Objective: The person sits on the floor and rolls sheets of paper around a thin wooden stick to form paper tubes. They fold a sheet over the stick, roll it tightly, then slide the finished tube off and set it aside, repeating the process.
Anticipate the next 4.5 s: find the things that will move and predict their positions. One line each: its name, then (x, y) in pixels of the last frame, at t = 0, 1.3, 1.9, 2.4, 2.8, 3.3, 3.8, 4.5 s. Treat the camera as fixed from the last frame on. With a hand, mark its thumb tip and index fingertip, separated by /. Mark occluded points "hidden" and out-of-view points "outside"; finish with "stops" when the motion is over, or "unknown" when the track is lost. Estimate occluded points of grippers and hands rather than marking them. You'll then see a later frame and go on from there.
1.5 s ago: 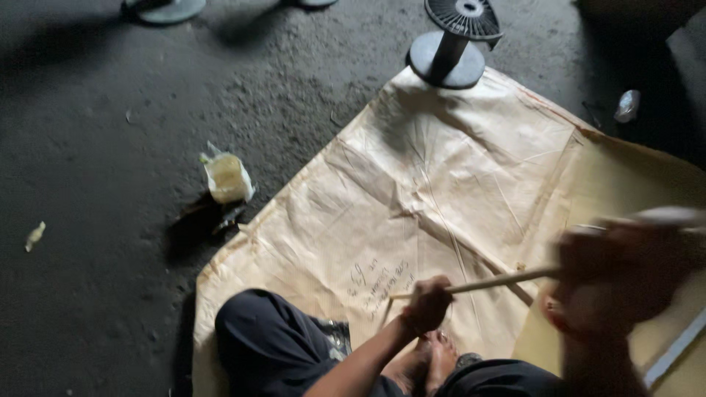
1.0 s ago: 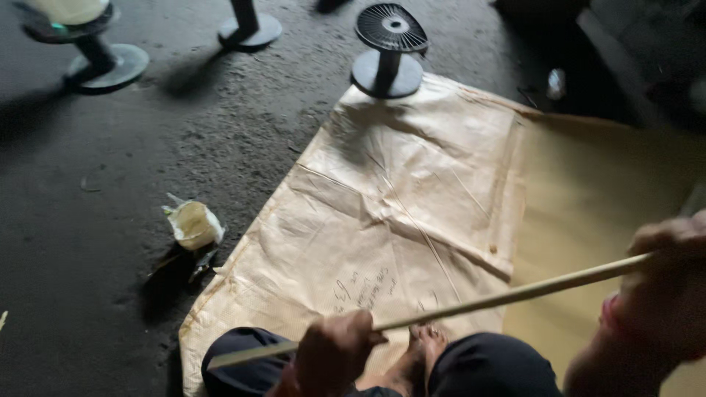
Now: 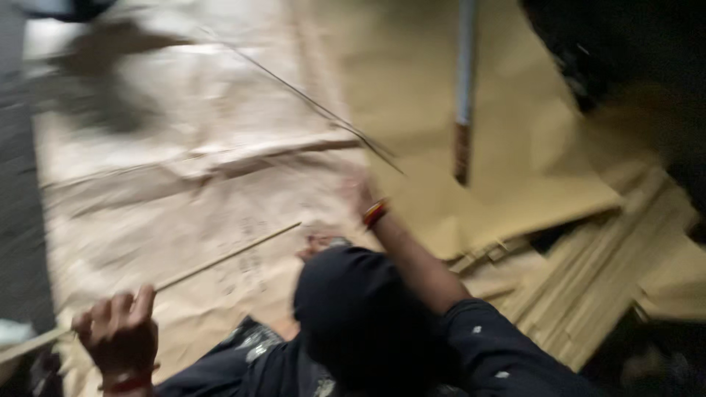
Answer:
finished paper tube: (127, 302) (480, 247) stops
thin dark rolling rod: (300, 95) (300, 95) (300, 95) (254, 105) (255, 133) (255, 133) hidden hidden
tan paper sheet: (463, 99) (463, 99) (456, 99) (458, 103) (452, 86) (380, 101) (322, 122) (242, 150)
brown and pale blue flat bar: (466, 66) (466, 66) (466, 66) (466, 66) (466, 66) (461, 39) (439, 57) (477, 73)
left hand: (136, 302)/(144, 297) (357, 197)/(358, 170) (337, 170)/(348, 147) (306, 209)/(306, 200) (380, 157)/(377, 169) (230, 136)/(234, 146) unknown
right hand: (342, 177)/(347, 145) (381, 235)/(391, 207) (413, 231)/(427, 217) (423, 221)/(431, 205) (407, 192)/(425, 162) (450, 131)/(476, 103) (419, 140)/(435, 124) (494, 205)/(539, 213)

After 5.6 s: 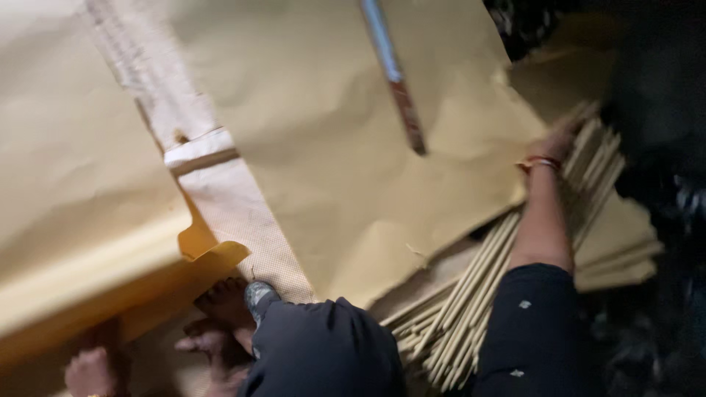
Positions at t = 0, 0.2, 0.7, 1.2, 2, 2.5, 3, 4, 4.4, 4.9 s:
thin dark rolling rod: hidden hidden hidden hidden (132, 284) (268, 205) (285, 223) (169, 290) (159, 269) (164, 277)
tan paper sheet: (77, 176) (44, 196) outside (32, 293) outside (51, 279) (35, 215) (39, 205) (17, 189) (61, 221)
left hand: (124, 338)/(110, 351) (117, 332)/(118, 342) outside outside outside outside outside (75, 378)/(52, 383) (86, 338)/(74, 341) (77, 365)/(60, 382)
right hand: (556, 129)/(577, 114) (596, 90)/(625, 85) (226, 183)/(204, 162) (161, 211)/(145, 201) (207, 218)/(176, 212) (329, 177)/(319, 170) (259, 279)/(236, 251) (243, 219)/(246, 208) (217, 212)/(203, 200) (246, 191)/(255, 177)

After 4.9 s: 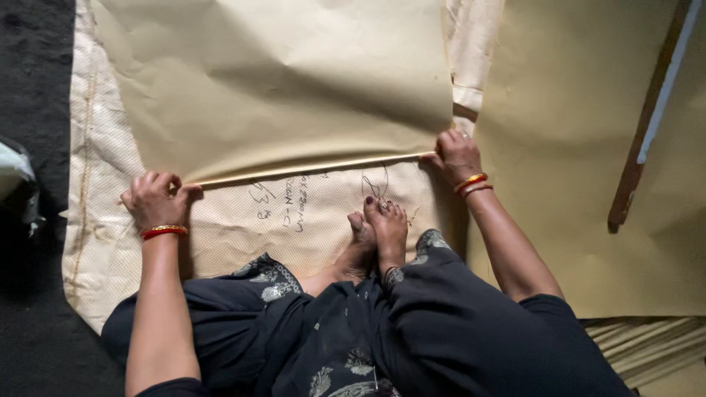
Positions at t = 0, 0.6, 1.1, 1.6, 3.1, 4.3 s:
tan paper sheet: (287, 77) (298, 75) (285, 95) (291, 99) (290, 113) (304, 101)
left hand: (207, 186)/(189, 190) (220, 185)/(195, 184) (203, 191)/(180, 198) (210, 196)/(186, 198) (197, 197)/(182, 199) (220, 183)/(207, 176)
right hand: (416, 153)/(432, 148) (409, 154)/(412, 149) (415, 156)/(428, 151) (397, 163)/(415, 154) (407, 164)/(417, 157) (416, 155)/(428, 139)

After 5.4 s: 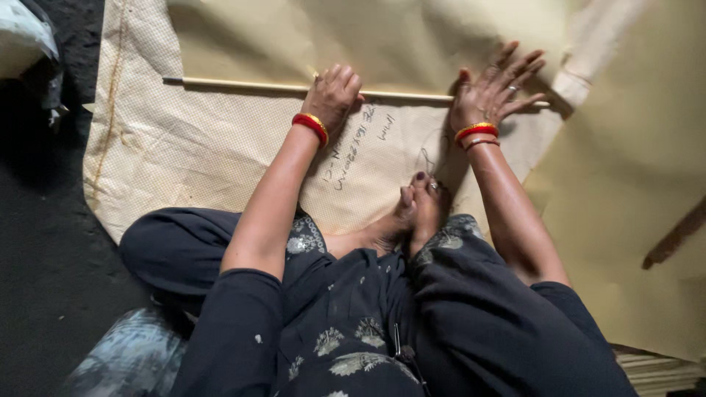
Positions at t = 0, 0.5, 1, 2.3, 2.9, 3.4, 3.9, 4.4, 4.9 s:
thin dark rolling rod: (359, 94) (342, 151) (330, 139) (331, 153) (341, 102) (357, 133) (352, 162) (343, 114) (333, 147)
tan paper sheet: (370, 44) (356, 74) (343, 74) (343, 67) (357, 46) (371, 81) (364, 122) (354, 96) (346, 143)
left hand: (358, 95)/(348, 84) (347, 153)/(342, 143) (355, 143)/(342, 132) (343, 148)/(335, 135) (352, 102)/(343, 85) (358, 134)/(350, 121) (356, 158)/(347, 144) (362, 121)/(352, 105) (347, 109)/(322, 75)
right hand: (462, 65)/(515, 41) (388, 147)/(420, 111) (378, 87)/(414, 57) (399, 129)/(438, 105) (420, 44)/(470, 10) (423, 81)/(463, 59) (393, 140)/(426, 117) (406, 57)/(450, 25) (388, 110)/(424, 82)

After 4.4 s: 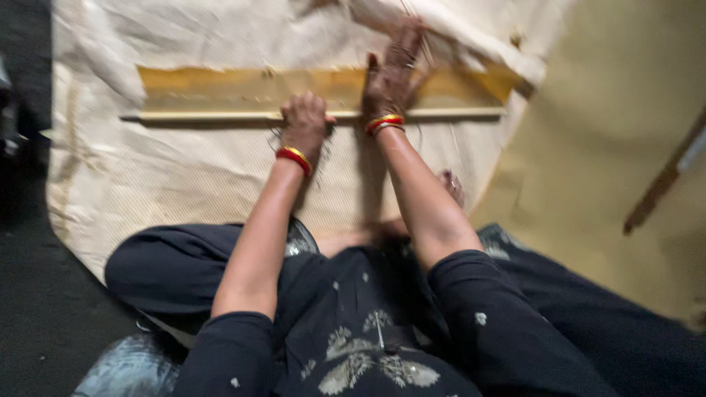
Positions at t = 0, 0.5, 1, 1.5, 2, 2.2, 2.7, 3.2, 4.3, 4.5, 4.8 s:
thin dark rolling rod: (313, 116) (307, 149) (319, 92) (327, 49) (262, 132) (260, 107) (259, 141) (297, 135) (331, 75) (324, 122) (317, 118)
tan paper sheet: (322, 97) (319, 144) (327, 91) (333, 47) (273, 131) (271, 107) (270, 140) (307, 134) (337, 75) (331, 122) (325, 118)
left hand: (333, 122)/(322, 107) (317, 111)/(286, 78) (312, 49)/(283, 16) (313, 67)/(304, 36) (274, 136)/(260, 132) (270, 111)/(255, 108) (265, 146)/(252, 141) (282, 133)/(280, 127) (299, 81)/(288, 66) (302, 120)/(291, 114) (299, 115)/(289, 112)
right hand: (366, 52)/(405, 18) (357, 107)/(389, 76) (340, 44)/(375, 10) outside (427, 80)/(463, 57) (429, 35)/(469, 16) (434, 97)/(466, 75) (394, 87)/(426, 61) (349, 5)/outside (404, 90)/(438, 65) (383, 110)/(401, 89)

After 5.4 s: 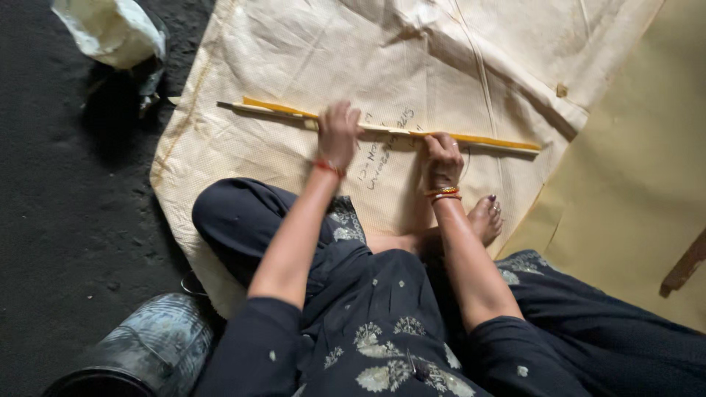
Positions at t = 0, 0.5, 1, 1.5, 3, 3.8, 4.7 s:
left hand: (361, 124)/(357, 116) (355, 138)/(358, 121) (360, 124)/(359, 116) (367, 129)/(362, 123) (352, 123)/(350, 126) (287, 132)/(281, 131) (355, 125)/(353, 128)
right hand: (428, 143)/(426, 138) (436, 138)/(437, 139) (443, 128)/(442, 136) (440, 136)/(439, 137) (427, 141)/(426, 143) stops

